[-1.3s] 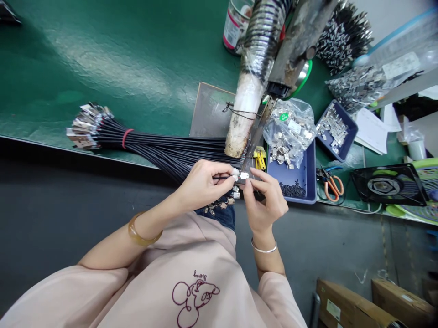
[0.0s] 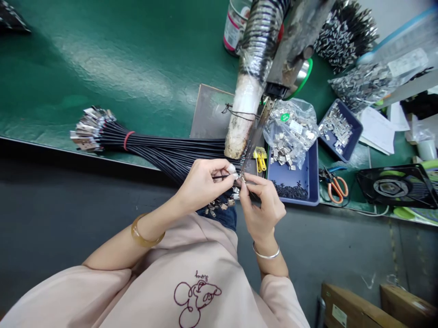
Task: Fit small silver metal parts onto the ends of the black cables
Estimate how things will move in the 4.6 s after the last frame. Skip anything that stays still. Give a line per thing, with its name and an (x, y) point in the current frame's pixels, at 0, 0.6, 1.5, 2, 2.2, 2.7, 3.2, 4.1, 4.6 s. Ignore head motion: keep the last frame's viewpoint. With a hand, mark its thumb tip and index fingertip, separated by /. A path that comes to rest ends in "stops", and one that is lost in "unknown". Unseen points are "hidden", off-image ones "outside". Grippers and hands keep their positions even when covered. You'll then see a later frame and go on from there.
black cable: (220, 176) (220, 173) (220, 177) (218, 182) (216, 188) (216, 185) (216, 185) (217, 179) (217, 179)
small silver metal connector: (242, 176) (243, 173) (240, 178) (240, 184) (239, 188) (231, 183) (234, 189) (239, 180) (239, 177)
left hand: (235, 178)/(235, 180) (234, 174)/(236, 175) (233, 177)/(235, 179) (227, 186)/(231, 189) (230, 190)/(225, 197) (224, 187)/(224, 194) (234, 191)/(229, 197) (227, 183)/(226, 187) (230, 182)/(227, 185)
right hand: (244, 185)/(243, 190) (244, 179)/(243, 183) (240, 185)/(240, 191) (245, 182)/(248, 186) (244, 191)/(243, 193) (234, 185)/(234, 193) (277, 184)/(279, 187) (288, 173)/(285, 176) (256, 184)/(253, 184)

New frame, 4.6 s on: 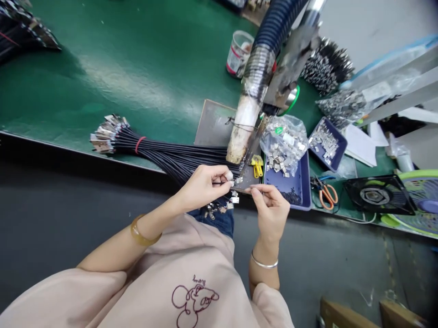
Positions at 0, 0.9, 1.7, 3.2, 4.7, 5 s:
small silver metal connector: hidden hidden hidden (277, 164) (252, 186) (241, 187)
left hand: (230, 185)/(228, 188) (231, 188)/(231, 191) (234, 178)/(235, 184) (225, 166)/(223, 173) (235, 187)/(233, 190) (235, 189)/(236, 192)
right hand: (254, 187)/(251, 188) (246, 188)/(247, 188) (244, 183)/(244, 186) (278, 168)/(276, 171) (253, 193)/(253, 195) (245, 191)/(244, 191)

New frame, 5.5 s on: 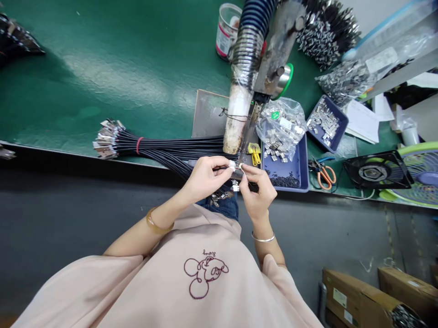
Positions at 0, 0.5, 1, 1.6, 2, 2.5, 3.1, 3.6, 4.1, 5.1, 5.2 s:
small silver metal connector: (241, 167) (240, 166) (242, 168) (241, 167) (241, 168) (239, 170) (240, 169) (238, 177) (230, 178) (239, 172) (240, 172)
left hand: (232, 169)/(233, 175) (233, 168)/(234, 172) (232, 171)/(235, 176) (232, 168)/(234, 174) (233, 170)/(236, 175) (231, 173)/(234, 176) (231, 172)/(236, 173) (231, 176)/(228, 180) (230, 177)/(222, 189) (230, 174)/(230, 178) (230, 175)/(230, 178)
right hand: (243, 177)/(241, 180) (242, 175)/(240, 178) (244, 173)/(243, 175) (242, 172)/(240, 176) (242, 175)/(240, 179) (242, 174)/(241, 178) (240, 174)/(238, 178) (242, 178)/(244, 181) (232, 181)/(231, 180) (258, 174)/(259, 174) (246, 176)/(245, 176)

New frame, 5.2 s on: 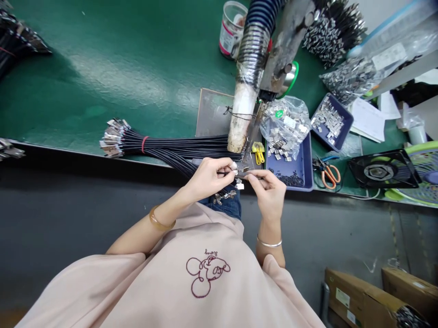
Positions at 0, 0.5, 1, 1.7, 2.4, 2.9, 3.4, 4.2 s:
black cable: (223, 171) (223, 171) (223, 174) (225, 169) (226, 169) (216, 177) hidden hidden
small silver metal connector: (244, 170) (244, 169) (245, 174) (245, 169) (245, 170) (238, 179) hidden hidden
small silver metal connector: hidden hidden hidden hidden hidden hidden (278, 156) (251, 172)
left hand: (234, 174)/(234, 176) (234, 176)/(233, 178) (237, 175)/(238, 179) (239, 171)/(238, 175) (238, 171)/(238, 175) (233, 179)/(232, 182) (221, 149)/(222, 150) (235, 175)/(230, 184)
right hand: (250, 175)/(249, 175) (247, 172)/(243, 178) (267, 177)/(271, 169) (248, 173)/(250, 178) (248, 174)/(248, 179) (293, 165)/(294, 162) (277, 161)/(279, 164) (256, 175)/(252, 177)

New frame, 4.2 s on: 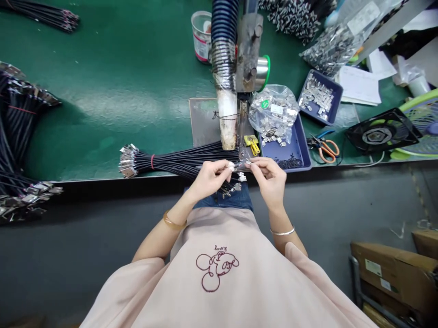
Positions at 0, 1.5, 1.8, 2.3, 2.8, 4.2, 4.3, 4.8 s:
black cable: (220, 170) (225, 167) stops
small silver metal connector: (248, 164) (243, 165) (242, 160) (242, 156) (243, 160) stops
left hand: (235, 169)/(233, 179) (240, 168)/(239, 170) (239, 164)/(238, 169) (237, 161)/(236, 168) (237, 164)/(234, 170) (237, 162)/(238, 168) (236, 162)/(239, 164) (237, 165)/(236, 169)

